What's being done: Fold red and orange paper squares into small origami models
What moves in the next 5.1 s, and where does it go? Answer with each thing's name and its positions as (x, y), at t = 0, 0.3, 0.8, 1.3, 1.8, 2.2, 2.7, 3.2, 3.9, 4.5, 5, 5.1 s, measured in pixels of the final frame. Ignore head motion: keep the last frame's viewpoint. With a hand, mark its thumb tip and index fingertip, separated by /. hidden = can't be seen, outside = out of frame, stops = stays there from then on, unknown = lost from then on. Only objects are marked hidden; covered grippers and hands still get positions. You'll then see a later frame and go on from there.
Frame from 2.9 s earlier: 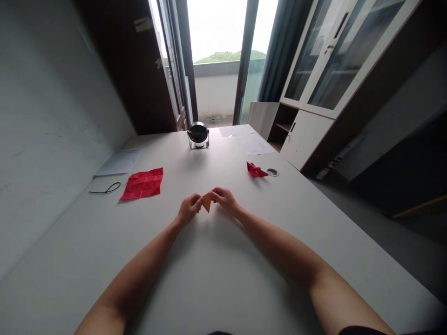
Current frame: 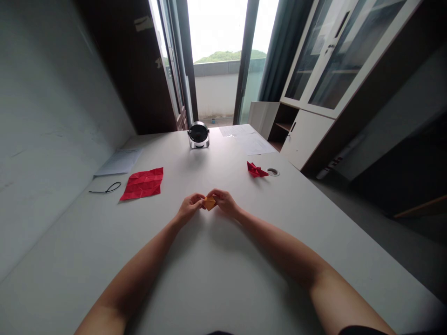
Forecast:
orange origami paper: (209, 203) (206, 200) (206, 199) (205, 203) (207, 201) (205, 204) (205, 205) (204, 205) (202, 199) stops
left hand: (205, 200)/(206, 199) (202, 198)/(201, 197) (202, 198)/(203, 199) (202, 199)/(204, 201) (203, 199)/(203, 200) (202, 199)/(202, 200) (202, 201)/(201, 202) (202, 201)/(201, 202) (194, 194)/(193, 195) (190, 192)/(190, 193) (193, 193)/(192, 193) (194, 194)/(193, 194)

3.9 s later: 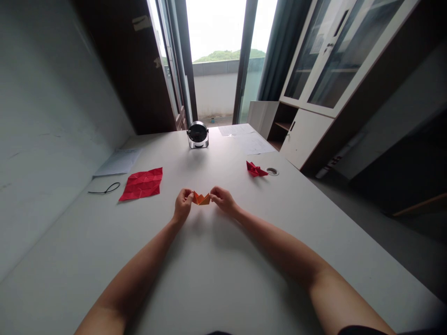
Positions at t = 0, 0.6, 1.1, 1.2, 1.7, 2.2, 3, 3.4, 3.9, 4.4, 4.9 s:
orange origami paper: (202, 199) (201, 196) (201, 196) (201, 196) (203, 200) (202, 198) (197, 196) (198, 195) (198, 194) (243, 172) (243, 170)
creased red paper square: (142, 184) (142, 184) (142, 184) (142, 184) (142, 184) (142, 184) (142, 184) (142, 184) (142, 184) (142, 184) (168, 179)
left hand: (193, 194)/(193, 195) (190, 192)/(189, 193) (192, 193)/(191, 193) (193, 194)/(193, 194) (203, 200)/(202, 201) (200, 197)/(201, 199) (201, 199)/(201, 203) (197, 194)/(200, 199) (190, 191)/(194, 202) (163, 187)/(163, 187) (186, 197)/(186, 192)
right hand: (211, 196)/(212, 198) (210, 199)/(208, 191) (208, 198)/(211, 198) (209, 198)/(210, 195) (206, 201)/(208, 203) (207, 204)/(211, 205) (206, 205)/(208, 207) (206, 205)/(208, 206) (212, 195)/(212, 199) (247, 175)/(248, 178) (243, 174)/(245, 178)

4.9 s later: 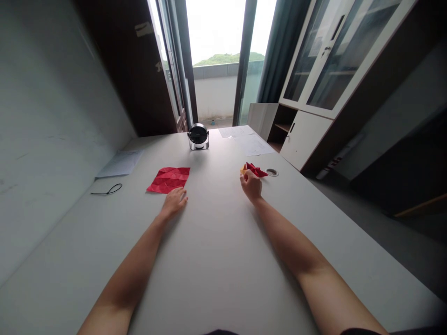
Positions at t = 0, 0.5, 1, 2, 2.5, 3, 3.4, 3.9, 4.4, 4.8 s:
creased red paper square: (170, 180) (202, 188) (204, 191) (205, 197) (205, 199) (209, 203) (205, 201) stops
left hand: (186, 198)/(187, 192) (195, 202)/(196, 201) (201, 209)/(201, 193) (192, 200)/(194, 189) (192, 201)/(195, 197) (199, 205)/(201, 194) (199, 206)/(199, 193) (201, 206)/(198, 190) (193, 198)/(195, 198) (188, 192)/(186, 186)
right hand: (243, 175)/(245, 179) (222, 188)/(221, 188) (212, 198)/(207, 192) (213, 204)/(210, 188) (214, 198)/(212, 192) (213, 199)/(211, 188) (209, 206)/(205, 195) (213, 203)/(210, 192) (216, 196)/(217, 197) (219, 189)/(218, 187)

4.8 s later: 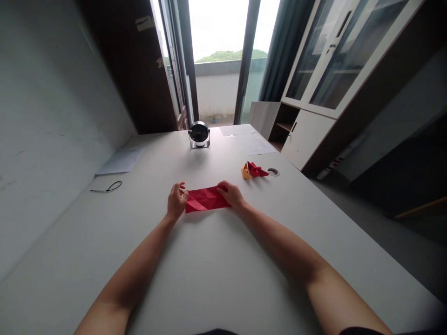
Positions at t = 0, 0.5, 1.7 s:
left hand: (188, 191)/(187, 185) (202, 204)/(202, 193) (207, 210)/(212, 199)
right hand: (220, 188)/(219, 186) (211, 202)/(207, 193) (223, 187)/(222, 179)

